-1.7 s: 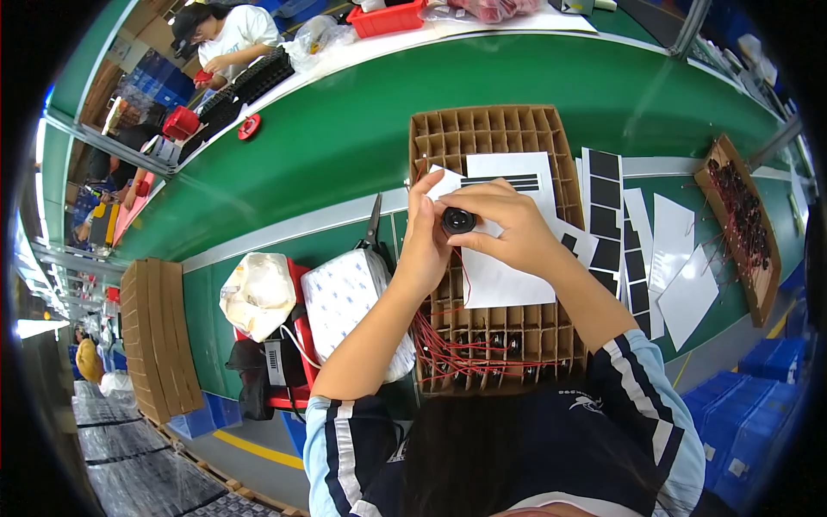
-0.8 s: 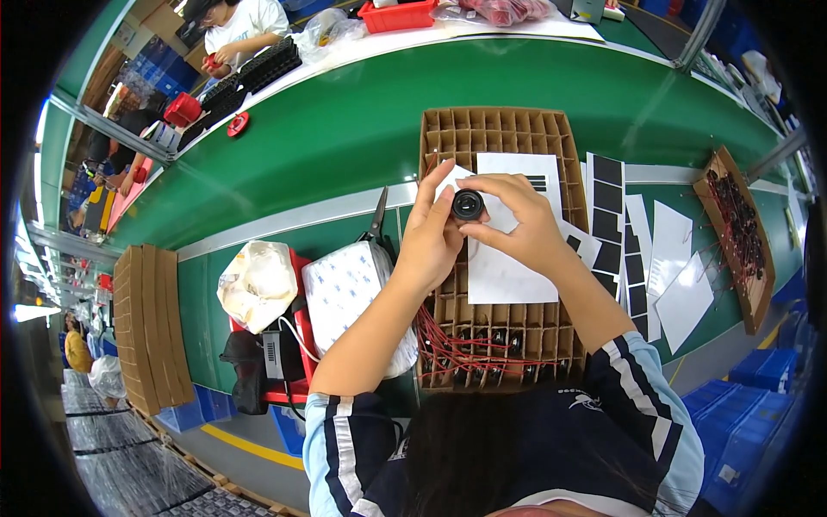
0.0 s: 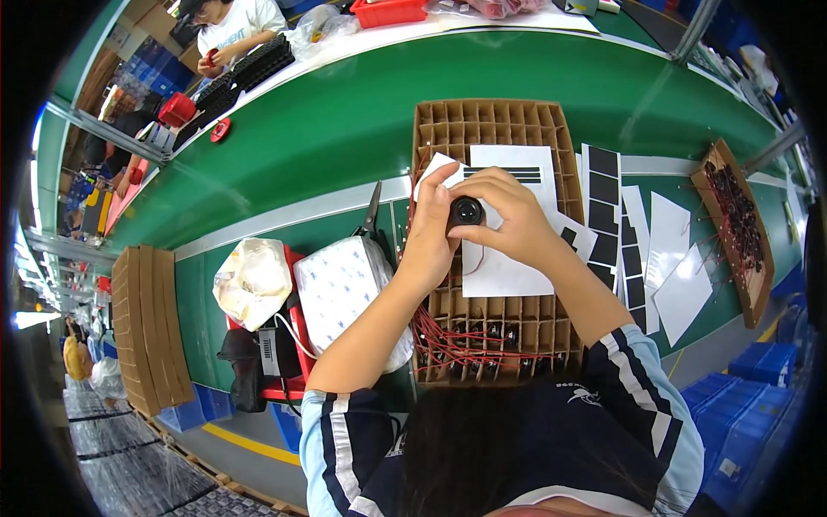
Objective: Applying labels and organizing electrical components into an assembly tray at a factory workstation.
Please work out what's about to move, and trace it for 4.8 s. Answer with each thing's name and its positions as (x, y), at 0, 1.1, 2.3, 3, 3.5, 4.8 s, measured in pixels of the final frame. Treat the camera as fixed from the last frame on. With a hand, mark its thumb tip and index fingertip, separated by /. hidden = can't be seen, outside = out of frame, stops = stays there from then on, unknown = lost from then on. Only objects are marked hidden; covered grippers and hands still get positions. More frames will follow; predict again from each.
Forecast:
small round black speaker with red wire: (465, 212) (471, 207) (457, 204) (433, 192) (450, 201) (429, 196)
left hand: (447, 188)/(452, 167) (457, 191)/(455, 166) (475, 204)/(468, 175) (411, 166)/(445, 183) (444, 181)/(471, 184) (424, 171)/(428, 172)
right hand: (461, 236)/(458, 192) (466, 223)/(458, 187) (469, 224)/(465, 189) (502, 185)/(494, 200) (531, 157)/(523, 174) (542, 281)/(539, 276)

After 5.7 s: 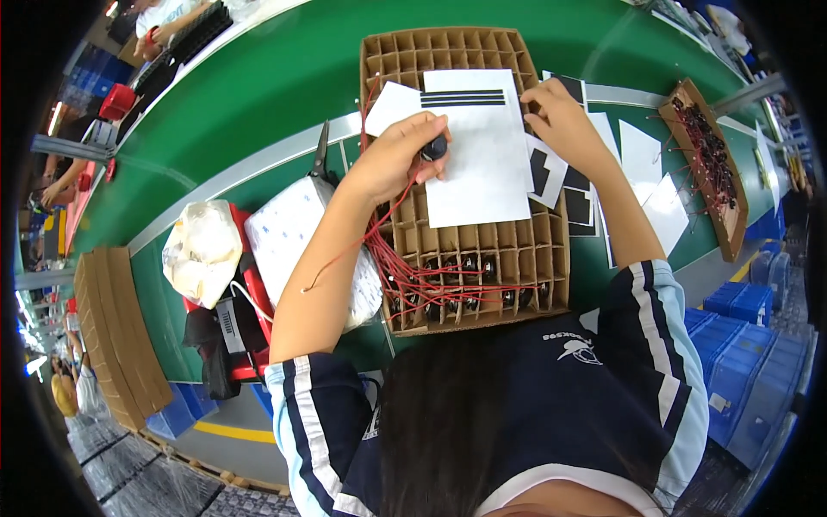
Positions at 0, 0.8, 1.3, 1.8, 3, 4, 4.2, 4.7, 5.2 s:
small round black speaker with red wire: (434, 147) (443, 168) (451, 167) (452, 166) hidden (416, 111) (420, 70) outside outside
white backing sheet with black strips: (474, 149) (474, 149) (474, 149) (474, 149) (455, 129) (456, 141) stops
small white sheet with black stickers: (544, 171) (538, 165) (536, 174) (539, 175) (518, 139) (537, 171) stops
left hand: (441, 120)/(445, 142) (457, 147)/(448, 162) (464, 146)/(454, 162) (466, 144)/(454, 160) (461, 136)/(434, 135) (419, 88)/(413, 102) (403, 13)/(421, 55) outside outside
right hand: (530, 118)/(529, 108) (542, 166)/(548, 157) (546, 168)/(552, 157) (545, 167)/(551, 157) (541, 127)/(540, 123) (523, 144)/(528, 137) (537, 123)/(522, 103) outside outside

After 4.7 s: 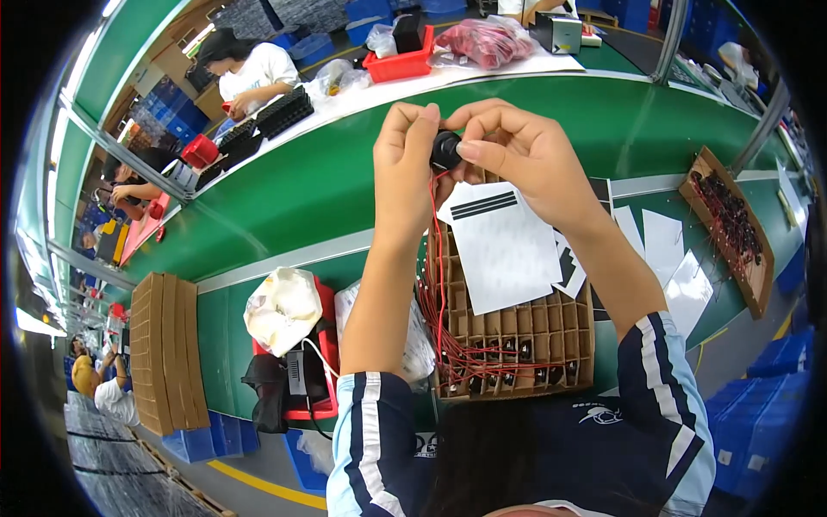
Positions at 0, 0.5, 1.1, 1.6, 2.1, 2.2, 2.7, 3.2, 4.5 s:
small round black speaker with red wire: (446, 149) (436, 145) (440, 155) (468, 154) (683, 321) (722, 290) hidden hidden hidden
white backing sheet with black strips: (504, 246) (504, 246) (504, 246) (504, 246) (504, 246) (504, 246) (504, 246) (500, 232) (485, 221)
left hand: (431, 104)/(440, 131) (411, 103)/(411, 137) (424, 110)/(426, 146) (452, 121)/(450, 138) (519, 226)/(508, 213) (515, 217)/(505, 199) (510, 353)/(509, 348) (528, 314)/(514, 307) (536, 247)/(525, 234)
right hand: (467, 144)/(464, 139) (454, 134)/(441, 122) (460, 149)/(468, 104) (516, 223)/(482, 236) (713, 246)/(708, 259) (750, 237)/(749, 234) (619, 236)/(617, 217) (550, 217)/(553, 209) (574, 254)/(576, 248)

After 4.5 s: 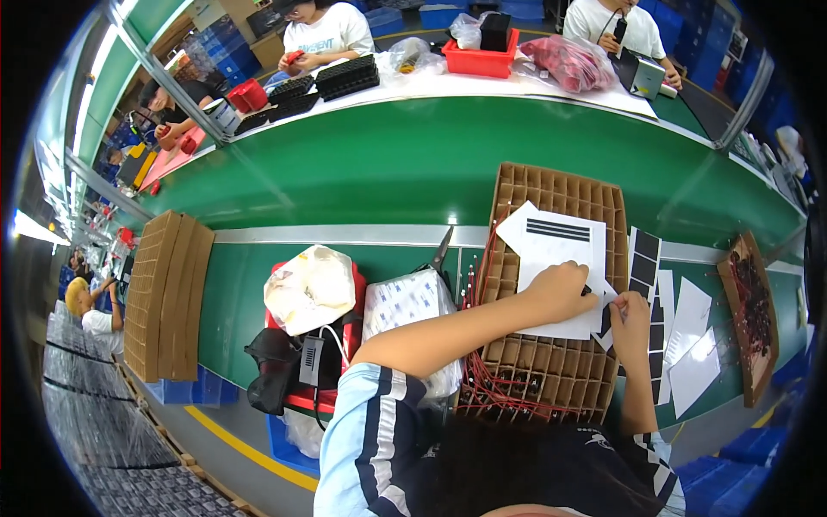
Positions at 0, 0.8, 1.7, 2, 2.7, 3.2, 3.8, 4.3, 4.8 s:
small round black speaker with red wire: (585, 290) (581, 287) (561, 229) (563, 233) (568, 307) (573, 305) stops
left hand: (586, 292)/(578, 275) (596, 274)/(575, 293) (545, 186)/(562, 225) (550, 190)/(565, 229) (587, 305)/(566, 303) (590, 302)/(567, 298) stops
right hand: (616, 307)/(620, 303) (631, 283)/(634, 283) (582, 233)/(574, 231) (580, 233)/(574, 225) (548, 233)/(547, 221) (547, 223)/(554, 216) (545, 223)/(551, 213) (558, 212)/(555, 207) (570, 211)/(560, 206)

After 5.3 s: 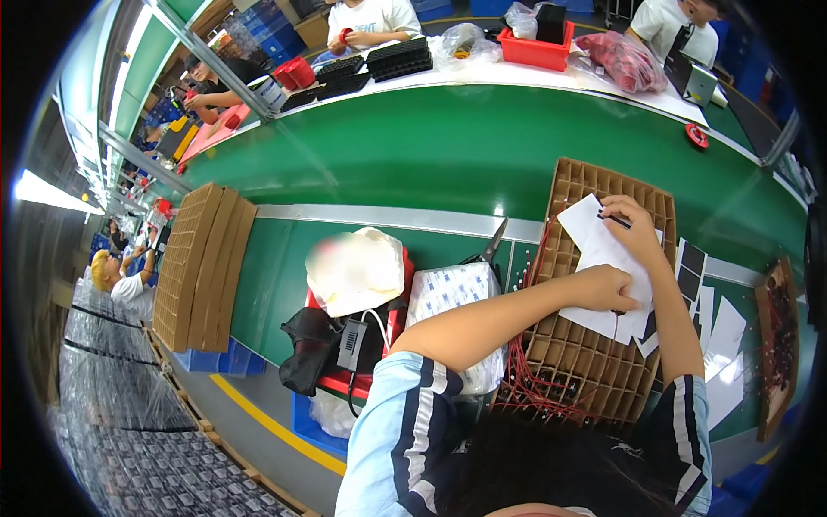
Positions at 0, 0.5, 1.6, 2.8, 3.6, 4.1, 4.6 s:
small round black speaker with red wire: (619, 311) (618, 310) (626, 241) (621, 228) (624, 229) (626, 225) (617, 218)
thin black adhesive strip: hidden (624, 210) (687, 238) (655, 267) (635, 236) (637, 235) (632, 228)
left hand: (635, 310)/(616, 301) (634, 310)/(616, 301) (634, 247)/(628, 222) (631, 239)/(619, 212) (634, 243)/(618, 219) (633, 241)/(623, 216) (626, 227)/(609, 209)
right hand: (610, 224)/(608, 214) (624, 211)/(628, 207) (699, 210)/(694, 189) (656, 229)/(650, 225) (646, 236)/(646, 233) (640, 231)/(643, 226) (636, 239)/(640, 247)

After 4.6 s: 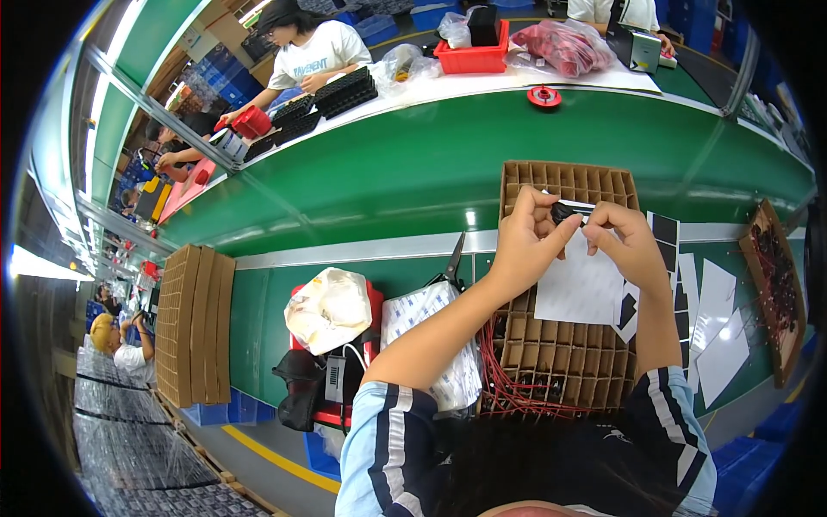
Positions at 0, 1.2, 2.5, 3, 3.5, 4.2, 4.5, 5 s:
small round black speaker with red wire: (563, 213) (569, 215) (582, 228) (568, 218) (562, 217) (569, 219) (569, 217) (564, 214)
left hand: (574, 220)/(554, 206) (577, 221)/(560, 206) (576, 222)/(574, 219) (572, 219)/(565, 210) (569, 216)/(559, 214) (573, 214)/(561, 218) (572, 219)/(561, 209) (568, 211)/(562, 209)

